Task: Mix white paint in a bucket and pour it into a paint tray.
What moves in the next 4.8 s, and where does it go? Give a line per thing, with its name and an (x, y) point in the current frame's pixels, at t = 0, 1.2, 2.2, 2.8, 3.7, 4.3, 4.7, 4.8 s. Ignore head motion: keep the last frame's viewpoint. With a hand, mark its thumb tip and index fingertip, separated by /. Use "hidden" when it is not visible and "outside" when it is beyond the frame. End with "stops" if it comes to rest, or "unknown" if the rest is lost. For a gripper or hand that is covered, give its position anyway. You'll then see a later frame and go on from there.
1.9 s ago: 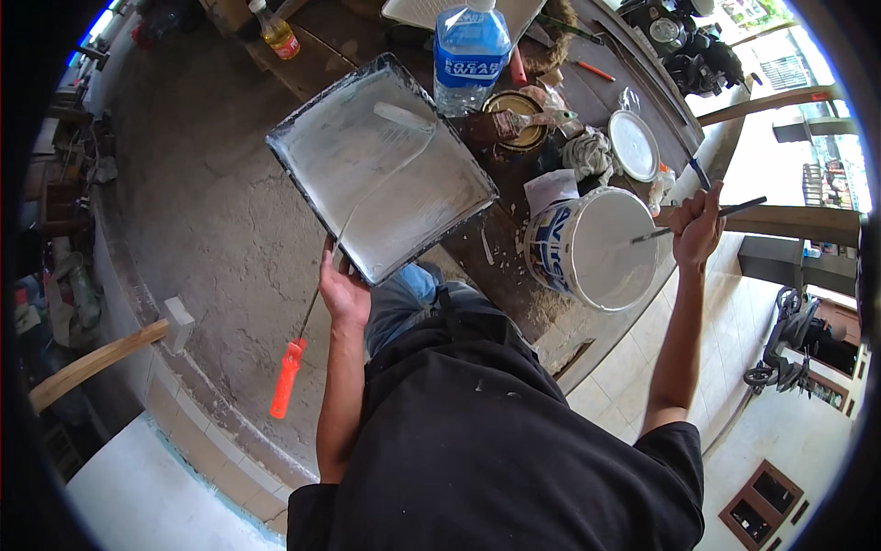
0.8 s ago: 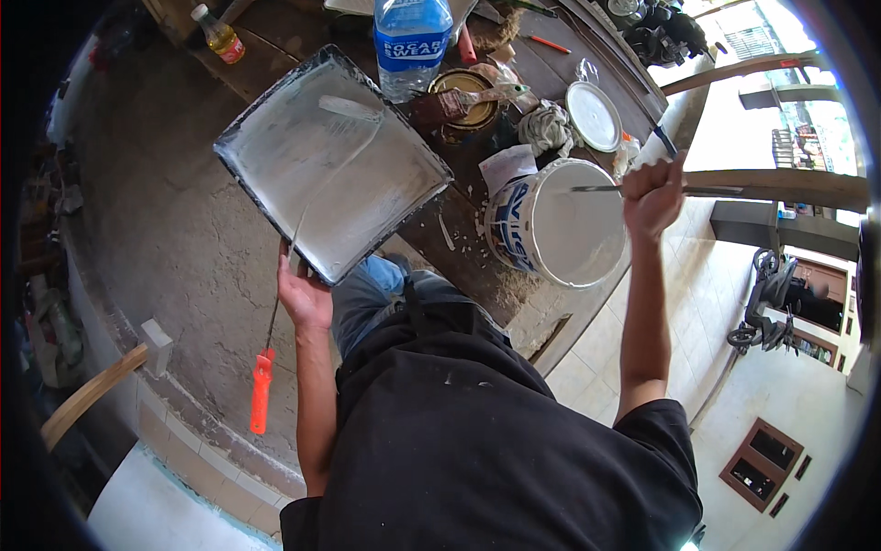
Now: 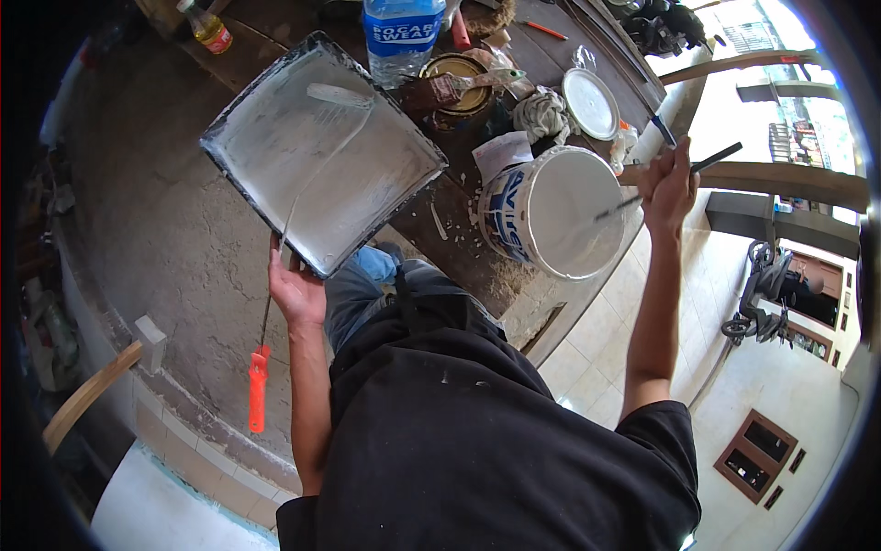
thin dark stirring stick: (668, 182) (631, 211) (638, 192) (651, 203) (644, 187) (665, 180) (642, 185) (662, 175)
right hand: (677, 137)/(666, 174) (670, 175)/(644, 213) (672, 151)/(651, 190) (689, 162)/(671, 200) (672, 141)/(657, 183) (688, 143)/(673, 180) (654, 136)/(647, 180) (679, 136)/(661, 173)

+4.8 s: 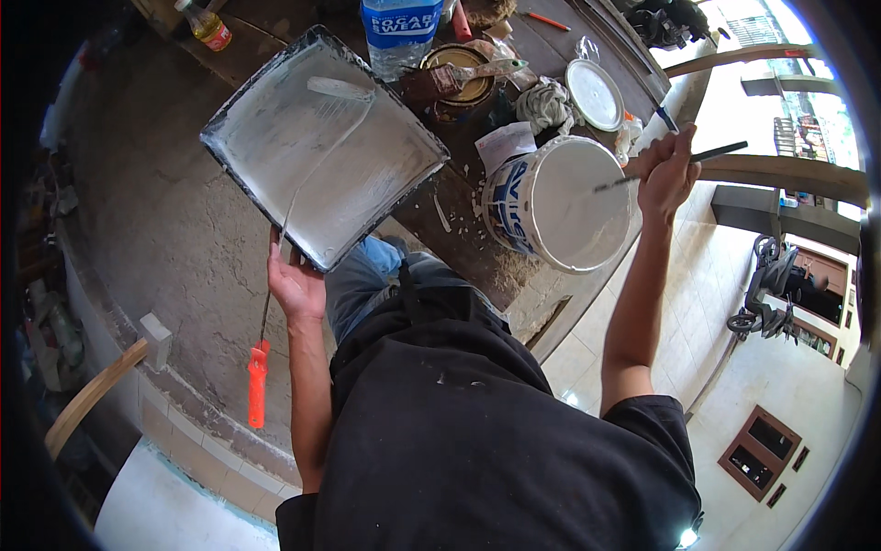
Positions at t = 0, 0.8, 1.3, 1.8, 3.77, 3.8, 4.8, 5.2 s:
thin dark stirring stick: (669, 167) (650, 190) (648, 176) (653, 163) (634, 153) (630, 157) stops
right hand: (686, 128)/(668, 165) (667, 138)/(660, 179) (659, 123)/(655, 170) (662, 117)/(654, 163) (654, 105)/(645, 152) (641, 108)/(639, 157) (626, 107)/(628, 153) (623, 109)/(629, 157)

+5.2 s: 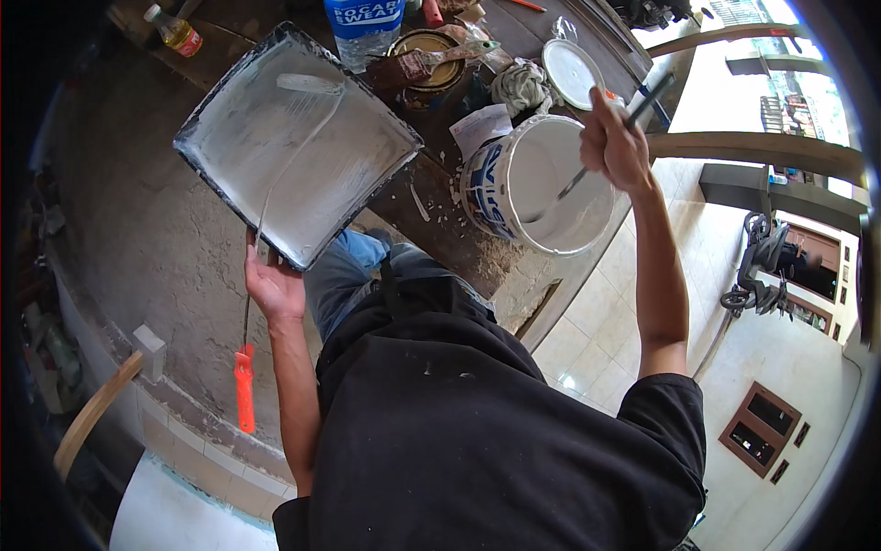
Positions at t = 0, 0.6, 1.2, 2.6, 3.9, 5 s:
thin dark stirring stick: (613, 139) (613, 103) (621, 163) (631, 126) (656, 140) (624, 171)
right hand: (604, 85)/(612, 135) (617, 59)/(600, 104) (638, 106)/(629, 156) (634, 84)/(627, 124) (664, 103)/(654, 138) (639, 127)/(638, 172)

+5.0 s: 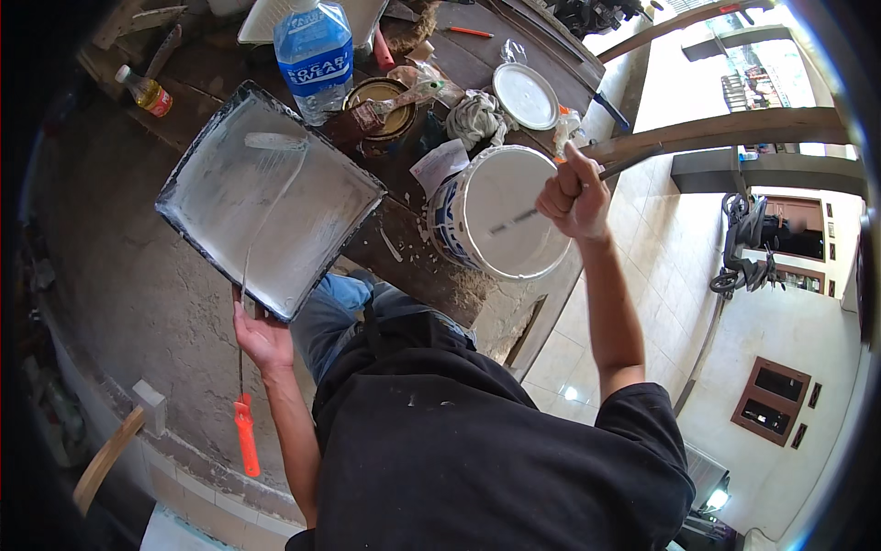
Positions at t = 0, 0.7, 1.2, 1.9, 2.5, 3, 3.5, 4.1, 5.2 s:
black paint tray coated in white paint: (270, 200) (270, 200) (271, 200) (272, 198) (273, 221) (279, 258) (295, 256) stops
paint roller with orange handle: (244, 285) (244, 284) (245, 283) (252, 285) (250, 305) (263, 338) (282, 340) stops
thin dark stirring stick: (577, 189) (605, 185) (589, 201) (588, 202) (587, 199) (590, 212) (580, 219) (563, 237) (586, 201)
white Avitex paint bucket: (502, 212) (502, 212) (502, 212) (502, 214) (505, 211) (503, 218) (487, 228) (456, 248) (494, 225)
right hand: (586, 143)/(591, 187) (632, 150)/(612, 188) (617, 156)/(600, 193) (565, 185)/(559, 183) (568, 187)/(569, 176) (566, 199)/(571, 184) (569, 195)/(567, 205) (556, 202)/(560, 217) (573, 180)/(564, 181)

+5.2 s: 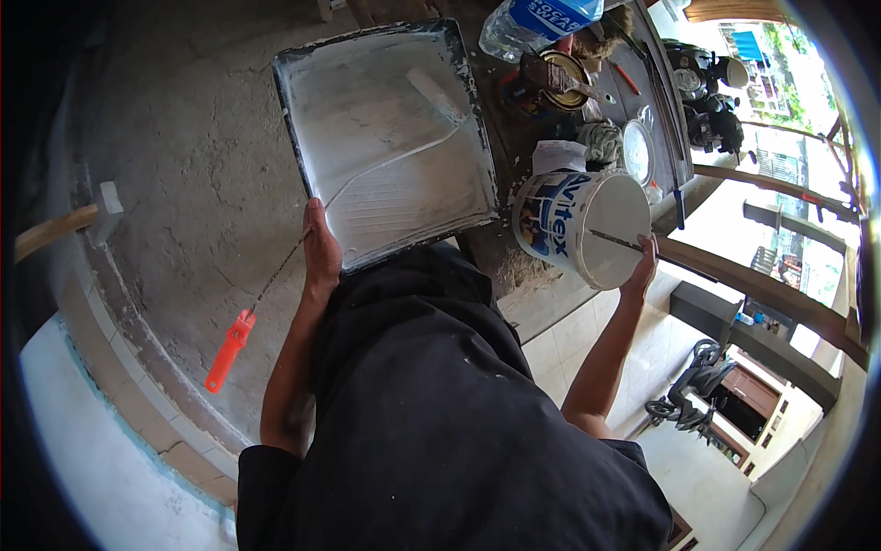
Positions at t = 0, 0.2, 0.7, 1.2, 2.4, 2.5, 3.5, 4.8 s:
thin dark stirring stick: (655, 255) (652, 253) (652, 253) (652, 253) (652, 253) (654, 249) (654, 230) (643, 210)
white Avitex paint bucket: (584, 227) (584, 224) (584, 224) (584, 224) (584, 224) (584, 226) (572, 203) (536, 191)
left hand: (314, 202)/(330, 195) (312, 204)/(324, 197) (309, 212)/(311, 203) (308, 211)/(308, 203) (304, 207)/(303, 200) (303, 208)/(299, 200) (311, 200)/(326, 193) (313, 198)/(333, 196)
right hand: (644, 236)/(635, 233) (633, 275)/(627, 277) (432, 498)/(420, 457) (387, 538)/(368, 487) (654, 229)/(642, 226) (653, 226)/(639, 224) (638, 206)/(640, 228) (615, 194)/(631, 218)

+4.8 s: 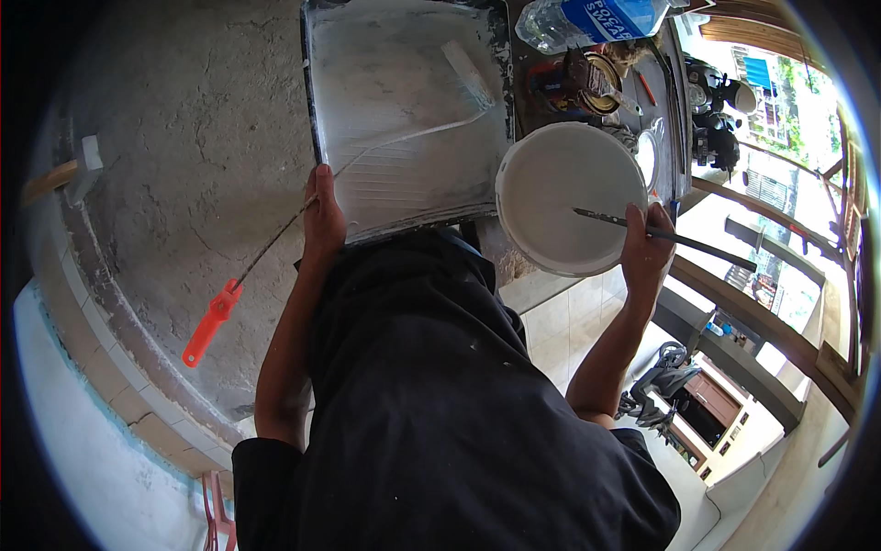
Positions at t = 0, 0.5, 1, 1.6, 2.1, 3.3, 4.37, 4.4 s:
thin dark stirring stick: (665, 234) (664, 227) (662, 223) (661, 216) (660, 214) (657, 204) (648, 201) (647, 201)
white Avitex paint bucket: (571, 198) (569, 193) (563, 195) (561, 197) (551, 199) (543, 201) (531, 203) (530, 203)
right hand: (632, 207)/(642, 232) (631, 202)/(640, 225) (631, 200)/(635, 215) (629, 194)/(637, 216) (631, 194)/(642, 216) (630, 187)/(642, 209) (622, 184)/(638, 206) (622, 183)/(638, 206)

